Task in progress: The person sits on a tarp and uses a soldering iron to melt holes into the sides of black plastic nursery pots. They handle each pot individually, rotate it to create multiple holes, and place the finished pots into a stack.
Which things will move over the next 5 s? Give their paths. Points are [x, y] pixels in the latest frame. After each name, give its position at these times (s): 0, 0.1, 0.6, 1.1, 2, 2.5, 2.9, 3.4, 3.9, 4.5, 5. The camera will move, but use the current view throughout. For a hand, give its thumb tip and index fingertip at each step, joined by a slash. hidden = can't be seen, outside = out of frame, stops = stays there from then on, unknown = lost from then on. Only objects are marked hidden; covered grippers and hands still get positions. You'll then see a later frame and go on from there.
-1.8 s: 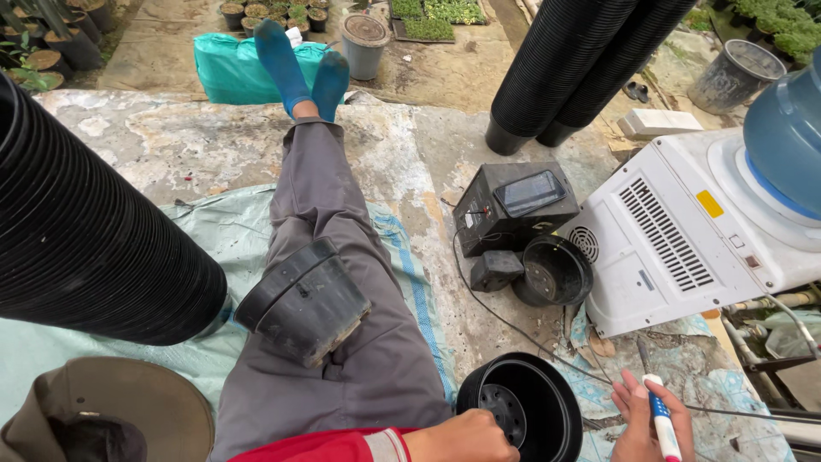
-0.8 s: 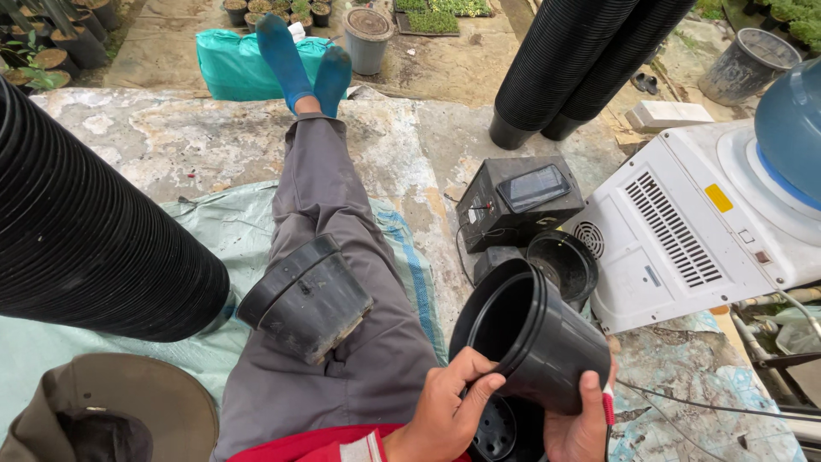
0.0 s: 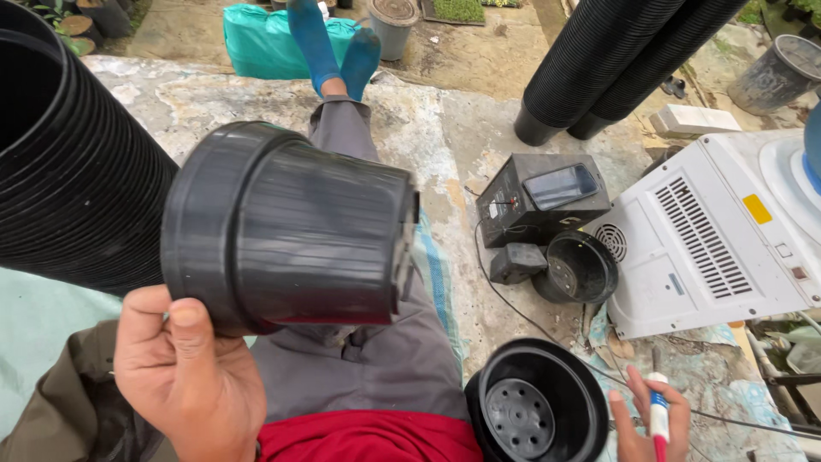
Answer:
blue and white soldering iron: [658, 400] [665, 401] [558, 333] [551, 344] [527, 346] [510, 343] [493, 323] [559, 353] [538, 392] [515, 408] [507, 406]
scuffed black plastic pot with holes: [327, 335] [327, 335] [327, 335] [327, 335] [327, 335] [374, 294] [372, 328] [336, 344] [327, 337] stops
glossy black plastic pot: [293, 231] [274, 227] [452, 316] [261, 161] [453, 335] [439, 333] [422, 328] [391, 337] [387, 329] stops
left hand: [184, 307]/[200, 305] [168, 303]/[188, 295] [390, 314]/[392, 316] [303, 224]/[303, 214] [383, 340]/[385, 331] [349, 323]/[351, 307] [388, 378]/[376, 337] [372, 397]/[368, 369] [361, 373]/[360, 364] stops
right hand: [619, 402]/[650, 393] [639, 396]/[654, 397] [529, 388]/[552, 327] [557, 356]/[551, 335] [482, 368]/[522, 333] [479, 368]/[515, 324] [458, 355]/[490, 305] [588, 361]/[559, 347] [524, 382]/[537, 374] [501, 402]/[500, 388] [497, 397]/[501, 383]

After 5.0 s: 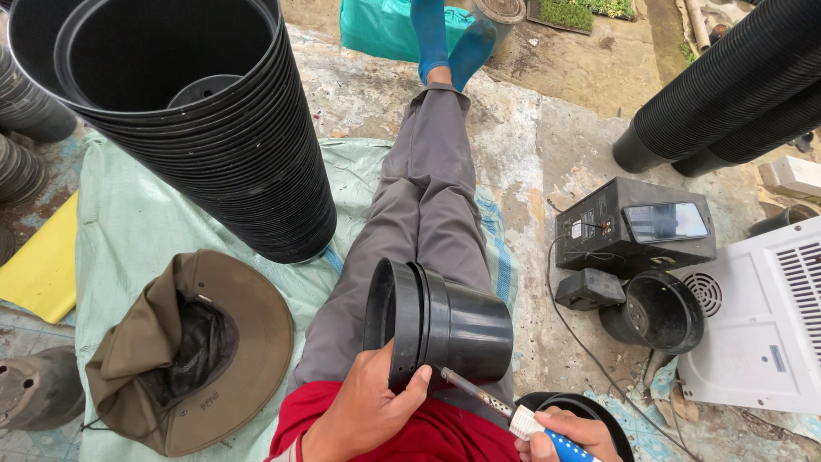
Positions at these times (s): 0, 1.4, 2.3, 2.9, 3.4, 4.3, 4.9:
blue and white soldering iron: [552, 439] [555, 300] [535, 323] [540, 337] [523, 407] [507, 402] [606, 345]
scuffed black plastic pot with holes: [405, 326] [410, 315] [396, 328] [400, 302] [403, 302] [400, 309] [409, 298]
glossy black plastic pot: [462, 331] [462, 317] [453, 324] [452, 305] [454, 306] [457, 308] [466, 298]
left hand: [428, 369]/[431, 356] [403, 387]/[423, 360] [418, 334]/[415, 332] [416, 335]/[418, 332] [416, 333]/[414, 334] [409, 368]/[427, 332] [419, 362]/[427, 330]
right hand: [542, 426]/[549, 413] [547, 295]/[551, 277] [533, 323]/[539, 300] [538, 338]/[543, 316] [518, 398]/[520, 378] [501, 395]/[507, 379] [591, 337]/[596, 307]

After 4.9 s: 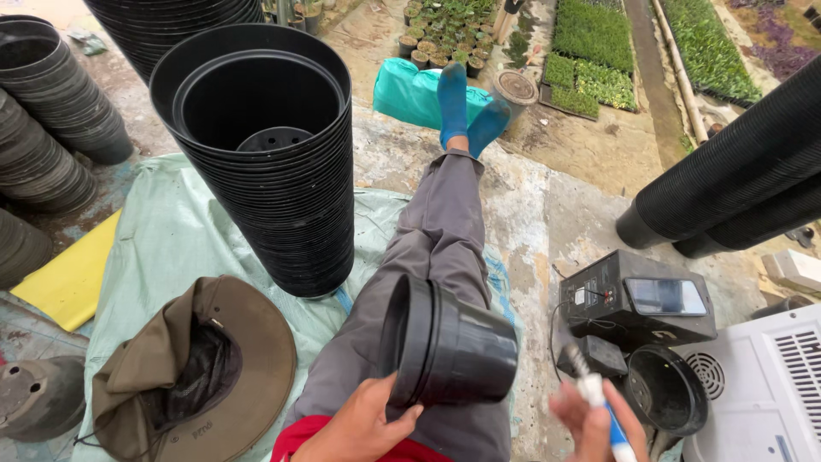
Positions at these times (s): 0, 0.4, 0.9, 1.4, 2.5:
blue and white soldering iron: [605, 417] [526, 377] [513, 386] outside outside
scuffed black plastic pot with holes: [414, 344] [402, 371] [385, 364] stops
glossy black plastic pot: [468, 352] [453, 380] [440, 370] stops
left hand: [416, 413]/[427, 381] [401, 379]/[398, 335] [416, 382]/[413, 360] [415, 391]/[412, 359] [414, 399]/[414, 369]
right hand: [591, 406]/[596, 376] [495, 378]/[520, 352] [479, 388]/[505, 358] [568, 447]/[568, 437] [521, 450]/[525, 439]

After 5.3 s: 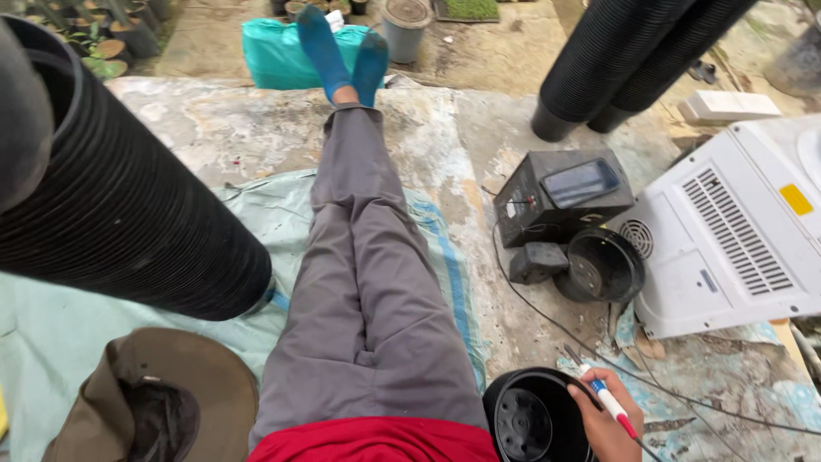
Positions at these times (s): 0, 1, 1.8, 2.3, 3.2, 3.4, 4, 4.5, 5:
blue and white soldering iron: [599, 388] [614, 329] [584, 375] [573, 359] [608, 368] [650, 378] [679, 397] [609, 381] [603, 381]
scuffed black plastic pot with holes: [15, 115] [524, 329] [496, 332] [489, 321] [471, 319] [411, 301] [353, 311] [302, 300] [329, 308]
glossy black plastic pot: [539, 417] [514, 373] [513, 369] [508, 357] [507, 347] [471, 321] [404, 336] [362, 309] [378, 315]
short stack of black plastic pots: hidden [534, 397] [536, 386] [529, 377] [558, 380] [582, 373] [545, 371] stops
left hand: [116, 267]/[79, 241] [529, 397]/[520, 390] [511, 393]/[495, 382] [507, 375]/[495, 368] [471, 338]/[468, 345] [415, 301]/[416, 316] [354, 323]/[342, 349] [344, 362]/[317, 333] [375, 347]/[361, 330]
right hand: [574, 387]/[587, 381] [597, 310]/[608, 311] [593, 365]/[584, 355] [562, 334]/[565, 336] [550, 411]/[592, 364] [638, 377]/[598, 336] [641, 377]/[649, 368] [610, 366]/[610, 369] [598, 371]/[591, 363]

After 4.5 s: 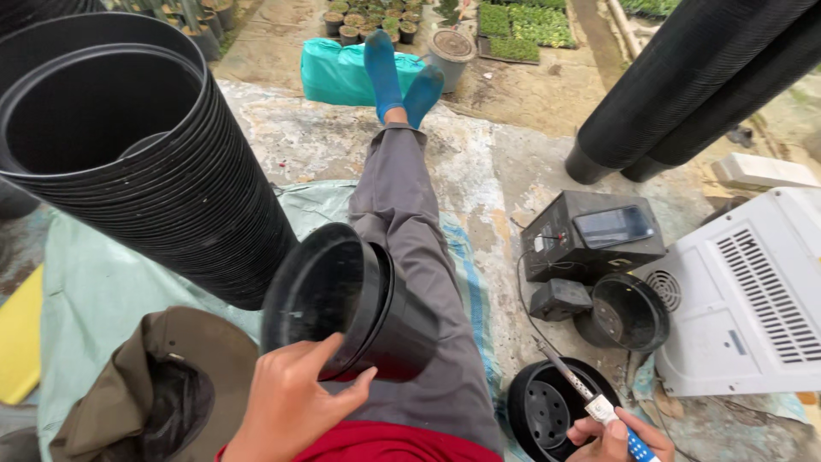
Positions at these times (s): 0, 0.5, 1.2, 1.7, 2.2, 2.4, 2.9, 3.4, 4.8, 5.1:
blue and white soldering iron: [625, 434] [616, 434] [548, 428] [530, 436] [483, 434] [480, 432] [474, 431] [462, 425] [517, 379] [529, 397]
scuffed black plastic pot with holes: [332, 303] [355, 315] [365, 320] [343, 321] [345, 314] [346, 314] [345, 316] [344, 318] [346, 304] [345, 313]
glossy black plastic pot: [387, 321] [401, 329] [409, 343] [394, 336] [396, 326] [396, 328] [396, 328] [396, 329] [394, 330] [394, 336]
left hand: [364, 370]/[342, 337] [394, 360]/[383, 342] [400, 384]/[385, 364] [374, 363]/[356, 341] [370, 358]/[354, 336] [371, 364]/[355, 338] [371, 365]/[355, 339] [369, 368]/[354, 338] [384, 325]/[376, 317] [389, 328]/[372, 309]
right hand: [627, 418]/[626, 421] [612, 422]/[605, 413] [544, 423]/[540, 407] [526, 420]/[526, 418] [472, 422]/[477, 411] [467, 422]/[471, 410] [461, 420]/[467, 409] [445, 416]/[454, 403] [534, 353]/[540, 355] [535, 368]/[538, 368]

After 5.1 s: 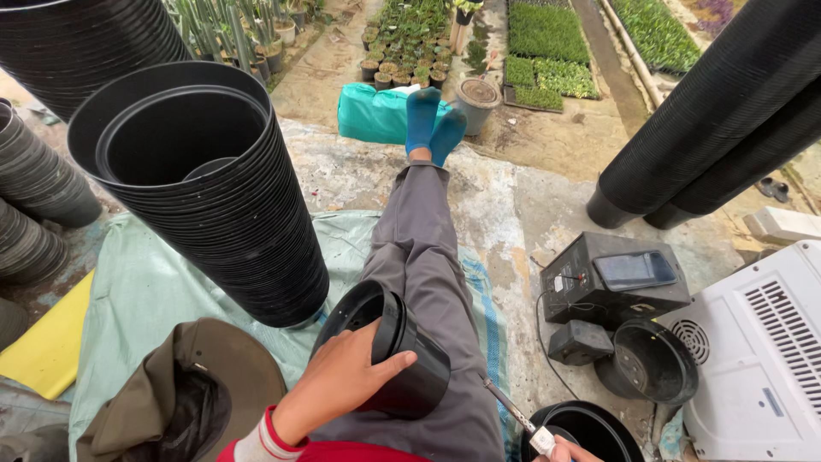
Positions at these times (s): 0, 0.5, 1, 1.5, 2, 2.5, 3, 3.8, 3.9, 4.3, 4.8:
blue and white soldering iron: [546, 447] outside outside outside [486, 454] outside [544, 449] [551, 459] [549, 458] outside outside
scuffed black plastic pot with holes: [364, 338] [362, 347] [361, 344] [360, 347] [360, 347] [361, 346] [362, 348] [367, 346] [357, 352] stops
glossy black plastic pot: [410, 364] [411, 365] [412, 365] [413, 365] [411, 366] [410, 365] [411, 369] [412, 378] [406, 380] [411, 373] [411, 373]
left hand: [406, 356]/[390, 336] [396, 380]/[386, 362] [391, 385]/[392, 371] [393, 383]/[390, 376] [391, 384]/[388, 382] [379, 385]/[377, 380] [393, 348]/[383, 340] [382, 387]/[379, 374] [388, 375]/[348, 378] [387, 375]/[376, 379] [388, 374]/[377, 380]
right hand: [553, 415]/[557, 416] [530, 457]/[533, 452] [493, 448]/[496, 443] [486, 449]/[492, 442] [465, 437]/[475, 430] [548, 439]/[549, 429] [538, 431]/[539, 426] [544, 441]/[545, 437] [542, 443]/[542, 438] [529, 449]/[529, 443] [498, 448]/[497, 441]

